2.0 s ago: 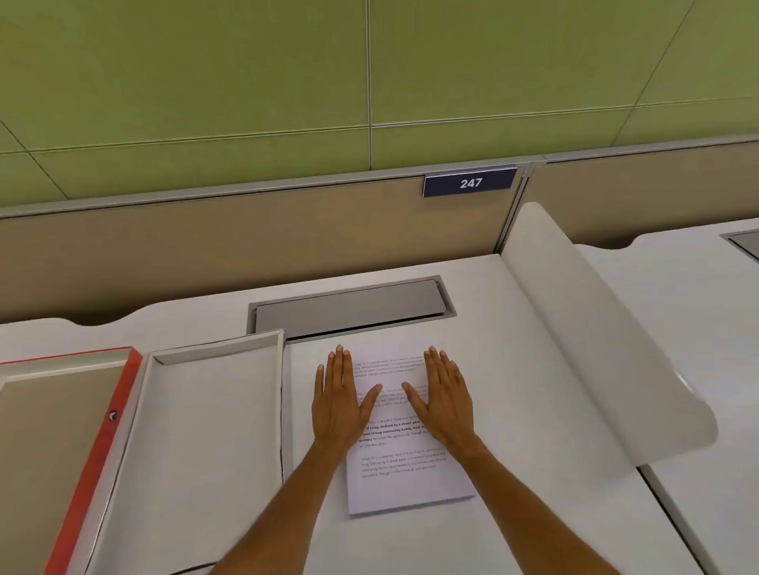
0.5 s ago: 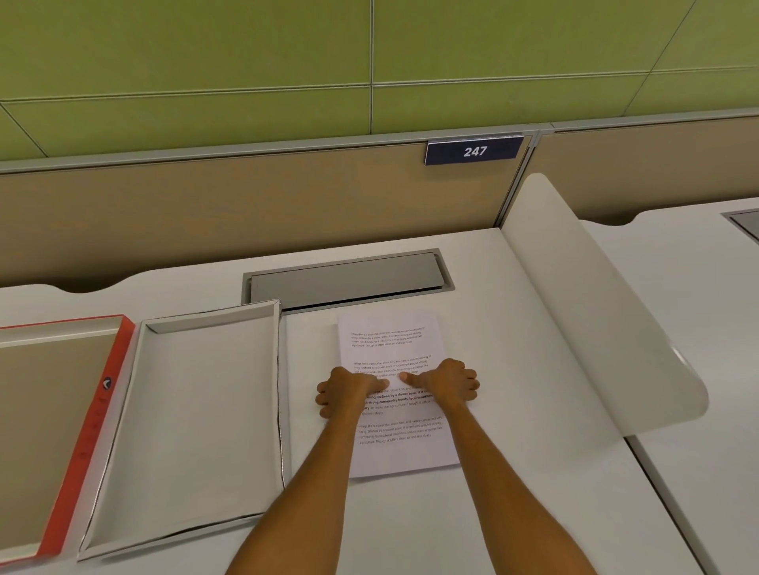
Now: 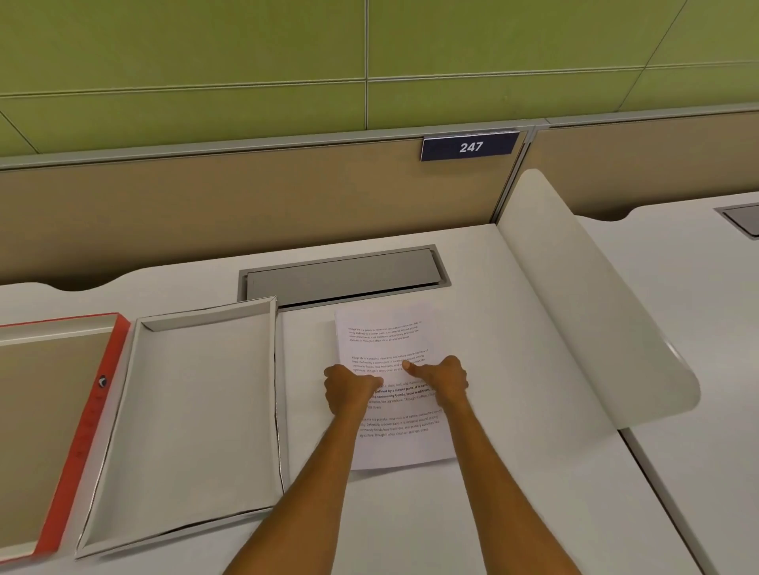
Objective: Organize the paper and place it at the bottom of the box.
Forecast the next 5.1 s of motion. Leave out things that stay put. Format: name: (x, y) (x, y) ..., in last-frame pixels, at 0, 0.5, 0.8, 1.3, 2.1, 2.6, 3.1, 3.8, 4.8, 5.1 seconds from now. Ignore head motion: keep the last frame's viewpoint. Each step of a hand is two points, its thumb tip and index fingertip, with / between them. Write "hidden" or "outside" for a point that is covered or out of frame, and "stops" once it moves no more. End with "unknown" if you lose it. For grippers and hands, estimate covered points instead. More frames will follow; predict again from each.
stack of printed paper: (391, 381) (396, 361) (401, 335) (408, 347) (392, 351) (351, 365) (261, 379) (174, 401) (190, 402) (194, 402)
left hand: (385, 381)/(354, 379) (377, 355)/(358, 354) (378, 349)/(349, 335) (383, 365)/(351, 346) (363, 346)/(342, 340) (323, 349)/(305, 346) (230, 368)/(215, 368) (151, 392)/(137, 391) (168, 398)/(156, 398) (170, 402)/(155, 399)
right hand: (400, 364)/(429, 371) (419, 357)/(445, 346) (425, 343)/(457, 329) (425, 362)/(461, 336) (417, 339)/(446, 333) (378, 343)/(405, 341) (285, 356)/(316, 353) (201, 379)/(234, 370) (214, 391)/(235, 381) (211, 393)/(238, 380)

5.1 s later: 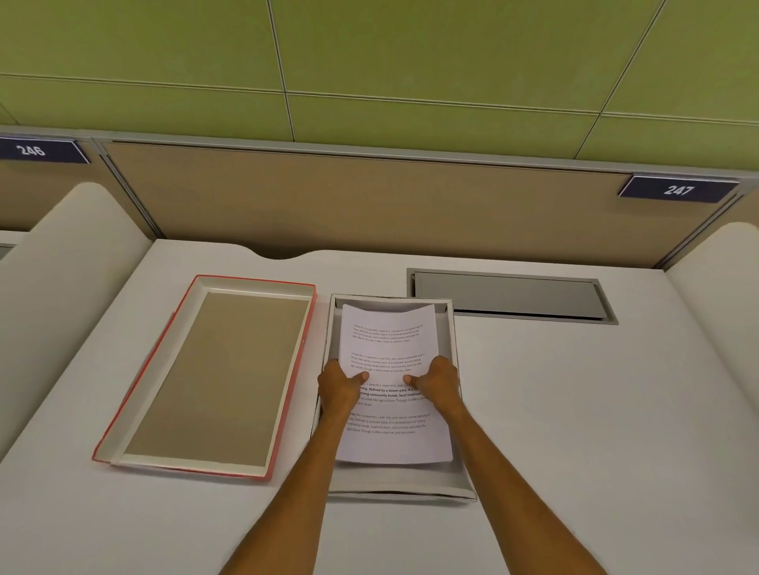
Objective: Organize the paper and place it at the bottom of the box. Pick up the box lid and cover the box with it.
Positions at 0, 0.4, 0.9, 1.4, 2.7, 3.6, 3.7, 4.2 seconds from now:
left hand: (367, 375)/(350, 369) (367, 384)/(350, 368) (374, 375)/(348, 358) (371, 375)/(343, 365) (390, 424)/(389, 435) (261, 350)/(236, 341) (228, 349)/(200, 341) (151, 393)/(130, 383)
right hand: (404, 376)/(422, 369) (404, 381)/(426, 374) (403, 375)/(439, 360) (407, 351)/(436, 334) (383, 334)/(389, 310) (325, 319)/(350, 307) (300, 331)/(329, 322) (283, 391)/(298, 380)

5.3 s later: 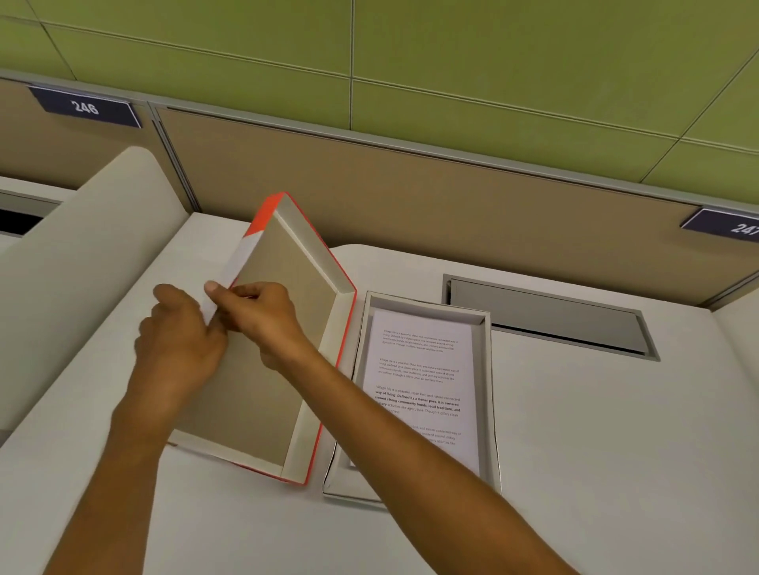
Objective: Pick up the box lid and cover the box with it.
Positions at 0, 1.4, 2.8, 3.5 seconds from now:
red box lid: (270, 344) (418, 395) (427, 403) (423, 403)
left hand: (223, 316)/(188, 307) (349, 346)/(354, 335) (411, 377)/(389, 337) (403, 379)/(382, 343)
right hand: (210, 288)/(217, 306) (511, 368)/(498, 387) (453, 384)/(476, 354) (447, 389)/(475, 359)

